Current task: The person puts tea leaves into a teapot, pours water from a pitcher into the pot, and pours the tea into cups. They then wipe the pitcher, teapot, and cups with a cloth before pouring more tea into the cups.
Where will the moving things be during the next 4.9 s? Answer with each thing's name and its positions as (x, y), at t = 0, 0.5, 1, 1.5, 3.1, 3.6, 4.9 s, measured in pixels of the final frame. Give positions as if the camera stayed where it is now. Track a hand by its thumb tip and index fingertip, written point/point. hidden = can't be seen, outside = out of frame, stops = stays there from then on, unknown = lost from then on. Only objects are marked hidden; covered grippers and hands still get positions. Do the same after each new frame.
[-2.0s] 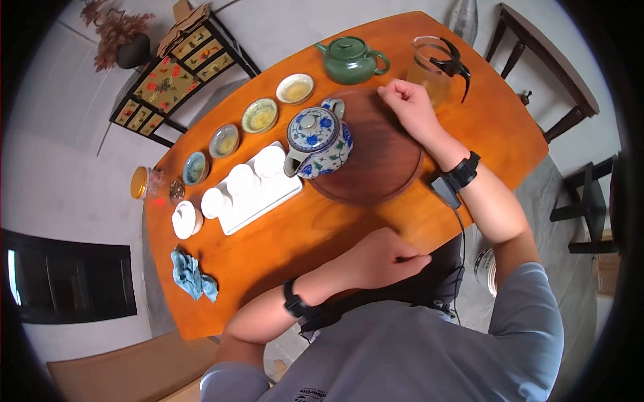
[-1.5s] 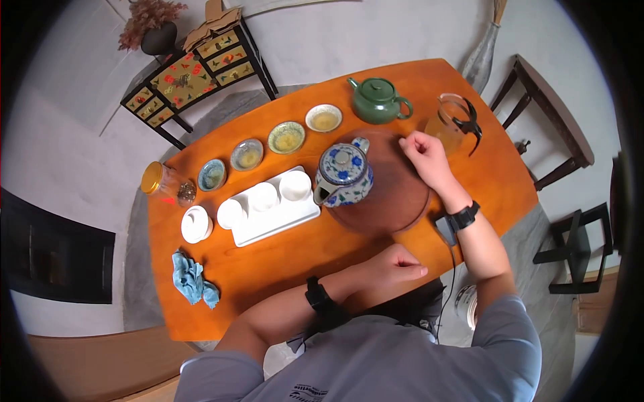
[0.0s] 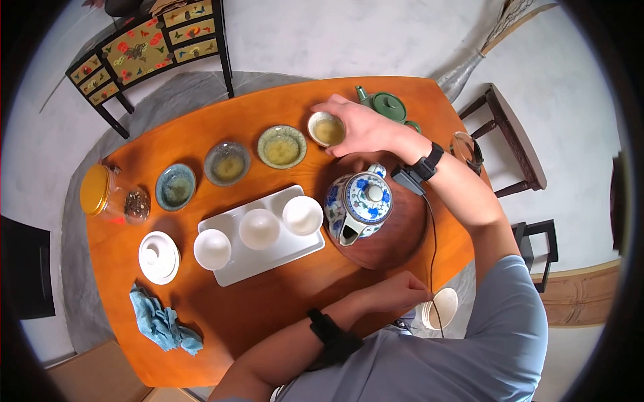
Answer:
white speckled teacup: (326, 130) (429, 113) (492, 143) (488, 142) (493, 133) (495, 129) (323, 124)
right hand: (332, 150)/(315, 110) (426, 136)/(419, 94) (487, 160)/(492, 127) (485, 160)/(492, 123) (493, 144)/(501, 118) (494, 141)/(505, 113) (324, 147)/(321, 108)

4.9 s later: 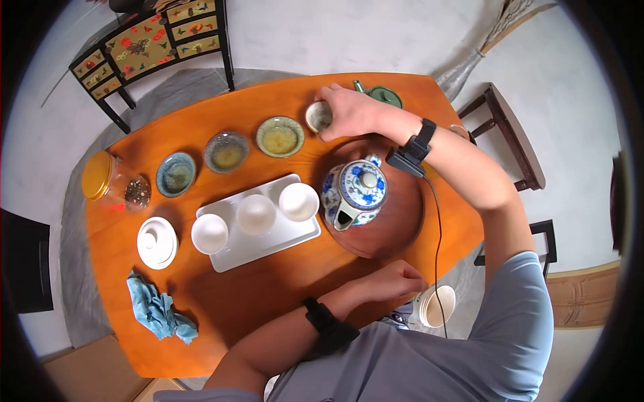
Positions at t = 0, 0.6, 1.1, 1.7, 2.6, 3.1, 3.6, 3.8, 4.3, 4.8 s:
green glazed teacup: (280, 137) (280, 137) (278, 138) (341, 105) (496, 143) (486, 135) (483, 128) stops
right hand: (321, 137)/(319, 100) (303, 154)/(276, 104) (297, 157)/(262, 125) (349, 140)/(323, 83) (488, 157)/(498, 128) (479, 152)/(491, 117) (479, 149)/(489, 109) (483, 147)/(492, 108) (489, 138)/(501, 106) (483, 138)/(495, 106)

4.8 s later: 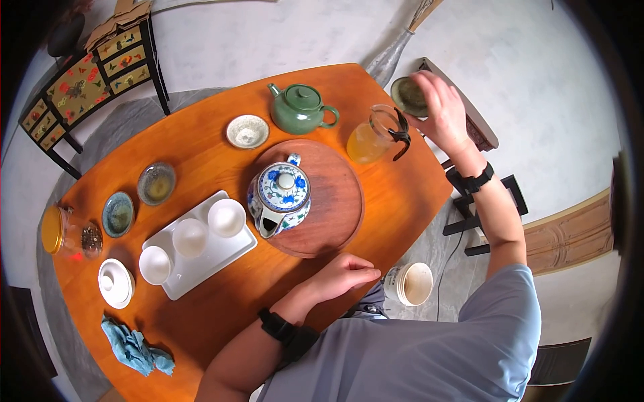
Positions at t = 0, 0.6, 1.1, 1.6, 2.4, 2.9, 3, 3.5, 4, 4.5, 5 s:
green glazed teacup: (411, 96) (408, 99) (393, 93) (229, 114) (191, 155) (200, 155) stops
gray glazed teacup: (157, 183) (157, 183) (157, 183) (157, 183) (157, 183) (157, 183) (156, 185) (159, 158) (321, 86) (421, 105) (417, 107)
left hand: (381, 271)/(358, 286) (382, 271)/(360, 287) (381, 272)/(360, 287) (381, 273)/(368, 289) (381, 273)/(378, 285) (383, 274)/(381, 282) (383, 274)/(382, 282) (384, 276)/(381, 284) (382, 273)/(369, 290) (379, 272)/(356, 285) (378, 271)/(352, 282)
right hand: (410, 110)/(414, 75) (408, 118)/(411, 75) (385, 110)/(394, 74) (230, 127)/(225, 94) (197, 175)/(199, 131) (179, 197)/(140, 173) (178, 197)/(141, 176) (177, 179)/(146, 143) (321, 116)/(312, 72) (415, 121)/(420, 91) (413, 125)/(418, 91)

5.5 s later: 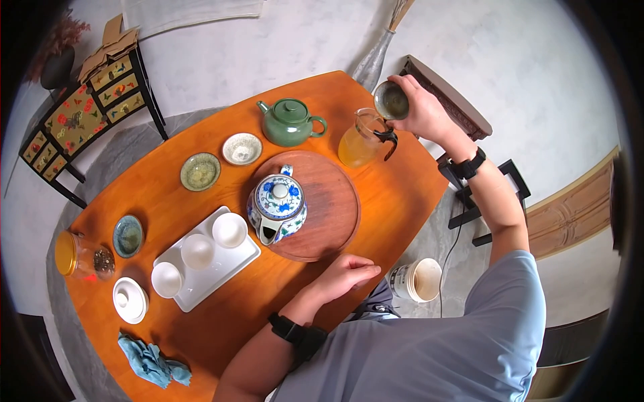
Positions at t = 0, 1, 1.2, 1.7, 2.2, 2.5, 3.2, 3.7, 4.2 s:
gray glazed teacup: (391, 100) (394, 98) (393, 98) (390, 102) (392, 98) (395, 99) (187, 169) (161, 200) (162, 200)
right hand: (392, 122)/(391, 79) (397, 111)/(395, 80) (395, 110)/(394, 80) (393, 114)/(388, 82) (393, 114)/(390, 82) (393, 116)/(395, 79) (194, 196)/(179, 153) (167, 221)/(163, 184) (154, 235)/(141, 194)

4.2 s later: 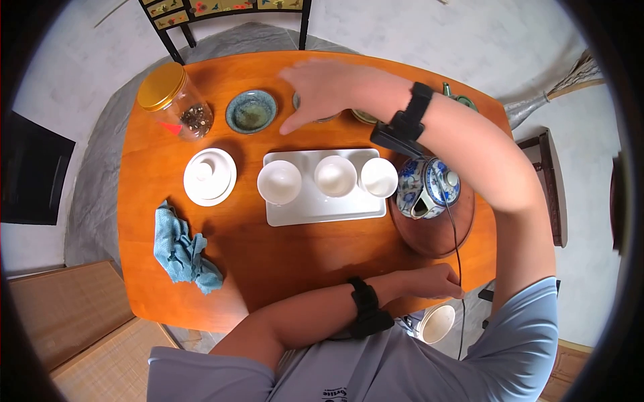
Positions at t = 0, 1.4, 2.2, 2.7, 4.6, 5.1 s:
blue glazed teacup: (251, 112) (529, 144) (545, 182) (543, 171) (552, 172) (549, 157)
left hand: (463, 296)/(444, 301) (465, 292)/(441, 297) (462, 288)/(439, 289) stops
right hand: (290, 129)/(294, 82) (521, 160)/(525, 126) (534, 191)/(551, 169) (531, 186)/(551, 157) (543, 178)/(563, 158) (532, 163)/(555, 140)

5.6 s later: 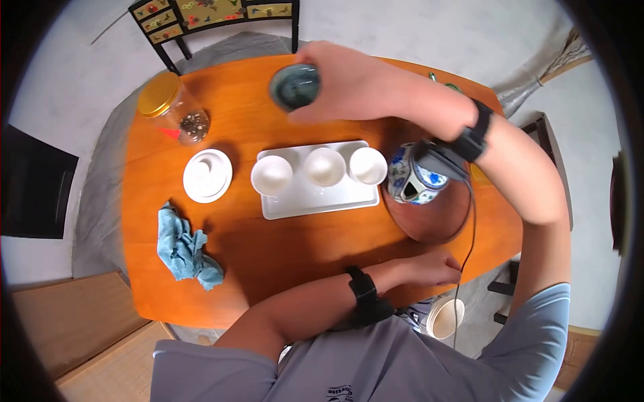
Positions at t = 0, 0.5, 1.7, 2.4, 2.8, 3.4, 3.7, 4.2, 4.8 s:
blue glazed teacup: (296, 86) (249, 105) stops
right hand: (303, 114)/(306, 71) (250, 128)/(264, 94) (267, 131)/(261, 94) (302, 127)/(296, 87) (357, 119)/(339, 76) (395, 122)/(371, 75) (405, 128)/(387, 88) (461, 118)/(454, 91) (455, 168)/(451, 144)

